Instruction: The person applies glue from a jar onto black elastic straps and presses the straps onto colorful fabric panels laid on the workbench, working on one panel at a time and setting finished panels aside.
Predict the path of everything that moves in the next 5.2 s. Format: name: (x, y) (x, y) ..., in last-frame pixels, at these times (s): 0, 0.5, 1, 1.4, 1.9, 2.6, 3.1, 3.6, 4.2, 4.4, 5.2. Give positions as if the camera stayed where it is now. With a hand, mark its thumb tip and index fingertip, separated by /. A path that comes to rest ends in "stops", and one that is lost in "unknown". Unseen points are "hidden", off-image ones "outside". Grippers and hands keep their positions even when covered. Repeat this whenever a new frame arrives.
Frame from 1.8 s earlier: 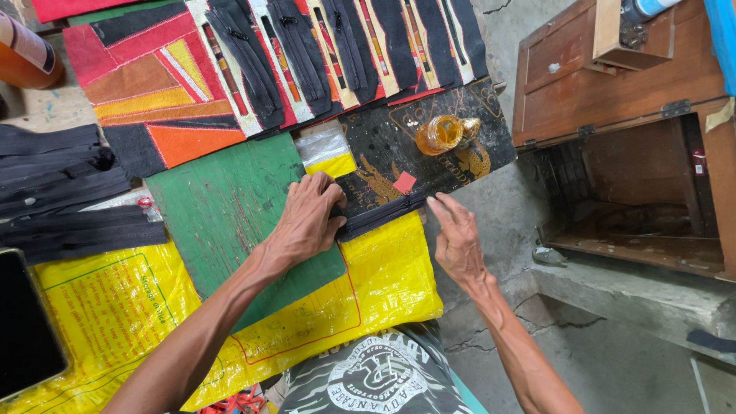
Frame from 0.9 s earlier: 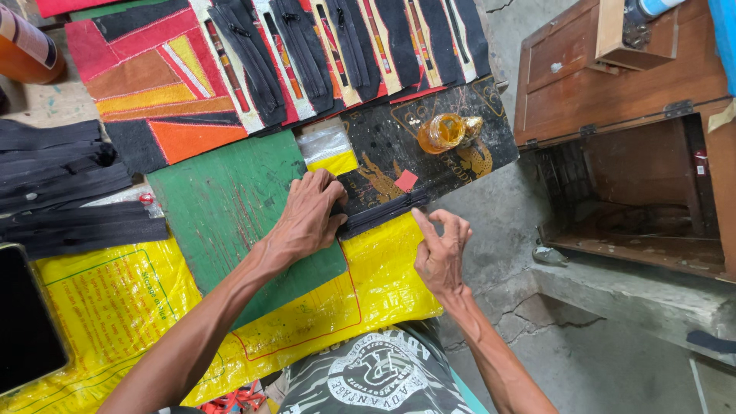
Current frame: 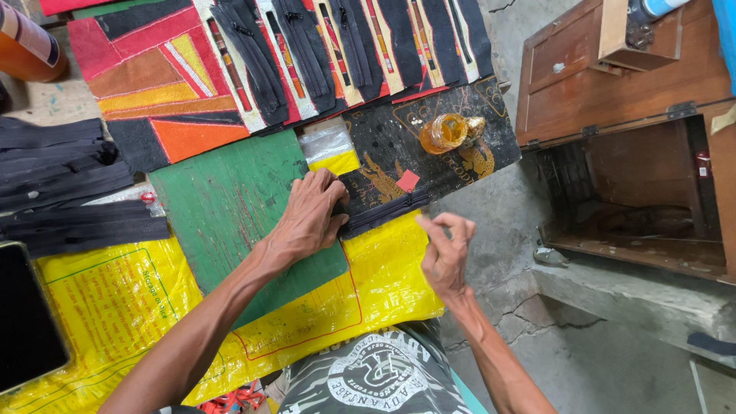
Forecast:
black zipper strap: (385, 213) (383, 213) (380, 216) (381, 214) (387, 210) (413, 78) (413, 48) (403, 39) stops
black zipper strap: hidden hidden hidden hidden hidden hidden hidden hidden (124, 214) (129, 215) (341, 208)
left hand: (343, 221)/(342, 202) (342, 222)/(343, 202) (344, 222)/(344, 201) (350, 219)/(351, 197) (353, 216)/(356, 195) (397, 50)/(426, 65) (404, 24)/(425, 38) (374, 169)/(382, 163) (160, 208)/(167, 193) (188, 228)/(188, 212) (344, 183)/(349, 170)
right hand: (433, 237)/(414, 214) (453, 233)/(437, 211) (419, 208)/(451, 167) (414, 202)/(446, 156) (421, 198)/(447, 172) (408, 22)/outside outside outside (410, 45)/outside (390, 136)/(396, 76) (364, 188)/(371, 141)

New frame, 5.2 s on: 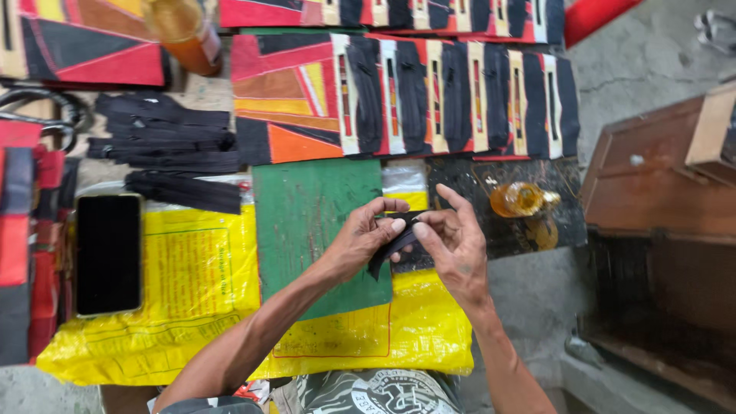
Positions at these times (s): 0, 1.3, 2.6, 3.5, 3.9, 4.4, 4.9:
black zipper strap: (394, 241) (445, 259) (435, 258) (447, 258) stops
left hand: (404, 219)/(411, 208) (415, 263)/(404, 265) (404, 269)/(384, 262) (395, 261)/(432, 256) (394, 262)/(432, 256) (404, 261)/(431, 255) (407, 260)/(432, 253)
right hand: (422, 229)/(440, 188) (483, 258)/(518, 234) (415, 271)/(490, 244) (521, 228)/(508, 206) (535, 242)/(527, 212) (601, 289)/(624, 266) (469, 308)/(487, 260)

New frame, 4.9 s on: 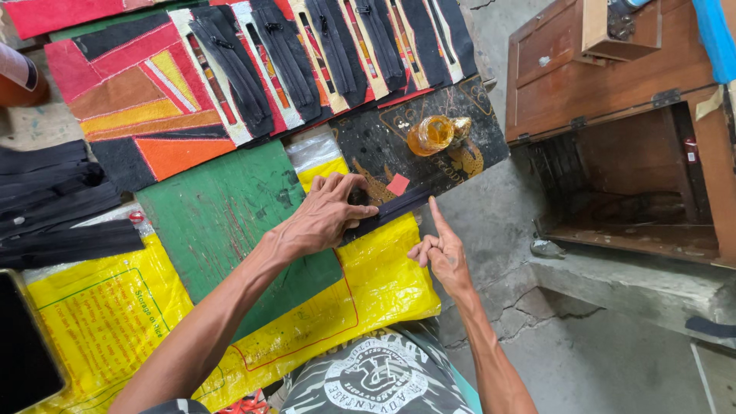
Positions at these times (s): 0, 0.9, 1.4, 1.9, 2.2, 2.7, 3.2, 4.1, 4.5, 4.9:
right hand: (430, 250)/(433, 201) (410, 258)/(392, 218) (398, 271)/(369, 232) (399, 272)/(374, 231) (398, 272)/(374, 228) (395, 266)/(370, 228) (394, 267)/(368, 231) (473, 176)/(453, 174) (449, 217)/(431, 195) (453, 222)/(434, 194)

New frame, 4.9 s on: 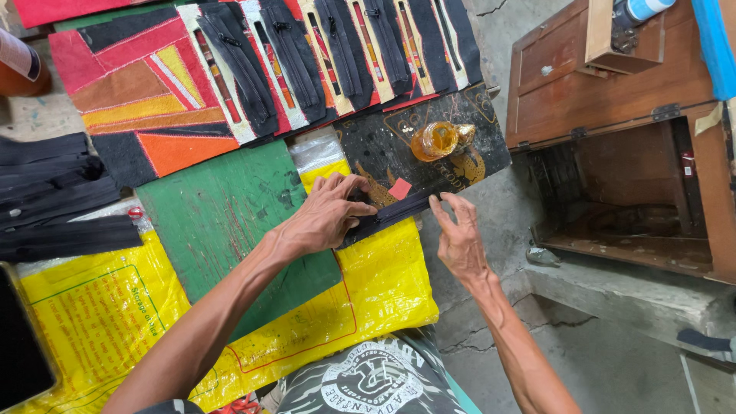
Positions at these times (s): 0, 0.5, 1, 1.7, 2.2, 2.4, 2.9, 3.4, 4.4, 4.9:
left hand: (355, 229)/(376, 215) (355, 228)/(376, 214) (353, 229)/(375, 215) (353, 229)/(377, 215) (353, 229)/(376, 216) (352, 230)/(375, 216) (349, 230)/(374, 216) (349, 229)/(375, 215) (349, 230)/(375, 215) (354, 226)/(369, 200)
right hand: (452, 227)/(434, 199) (449, 230)/(434, 200) (444, 239)/(426, 208) (454, 160)/(451, 147) (466, 195)/(458, 188) (423, 262)/(422, 213) (403, 267)/(385, 226) (393, 273)/(371, 235) (392, 276)/(367, 239) (408, 241)/(390, 215)

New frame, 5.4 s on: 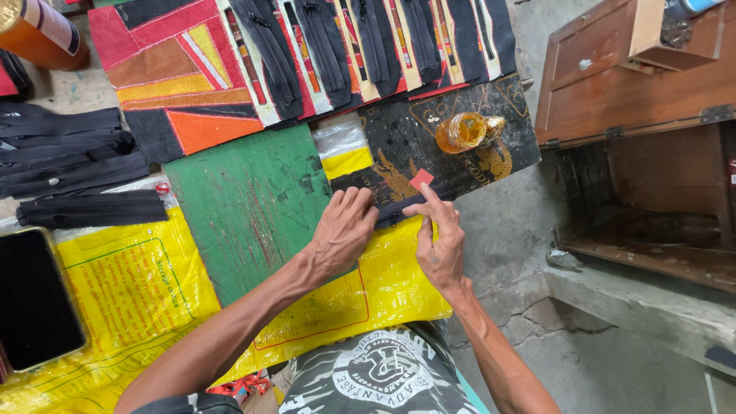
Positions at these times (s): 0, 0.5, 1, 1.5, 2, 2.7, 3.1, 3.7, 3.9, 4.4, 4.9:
black zipper strap: (399, 208) (392, 210) (417, 201) (402, 208) stops
left hand: (362, 229)/(368, 218) (369, 217)/(368, 210) (349, 177)/(349, 151) (366, 226)/(368, 217) (365, 231)/(367, 222) (365, 238)/(399, 217) (361, 240)/(398, 219) (367, 238)/(397, 218) stops
right hand: (425, 218)/(424, 185) (400, 213)/(390, 174) (427, 202)/(461, 154) (432, 203)/(465, 175) (437, 202)/(470, 175) (439, 199)/(473, 169) (443, 198)/(482, 179) (487, 163)/(464, 137) (479, 160)/(463, 140) (492, 172)/(480, 140) (527, 200)/(532, 178)

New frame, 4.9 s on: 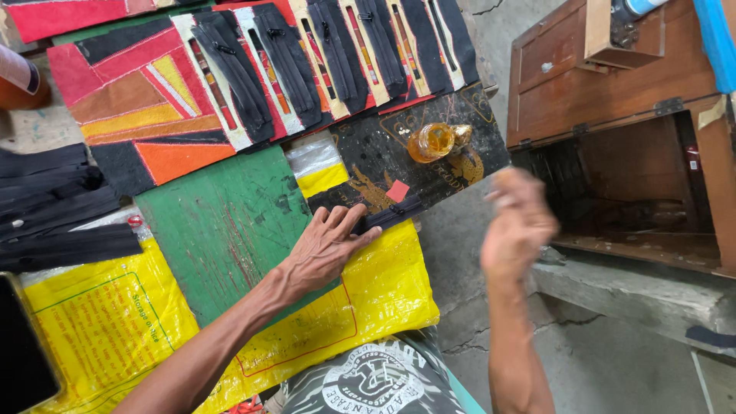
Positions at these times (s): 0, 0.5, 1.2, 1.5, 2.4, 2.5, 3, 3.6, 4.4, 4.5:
left hand: (350, 247)/(381, 226) (353, 240)/(368, 195) (338, 219)/(338, 167) (338, 213)/(332, 165) (343, 224)/(347, 179) (342, 229)/(349, 181) stops
right hand: (502, 202)/(504, 180) (419, 265)/(421, 212) (397, 271)/(382, 228) (389, 280)/(362, 240) (380, 285)/(356, 242) (379, 280)/(356, 242) (437, 244)/(425, 211) (454, 250)/(426, 207) (442, 243)/(424, 210) (439, 247)/(418, 214)

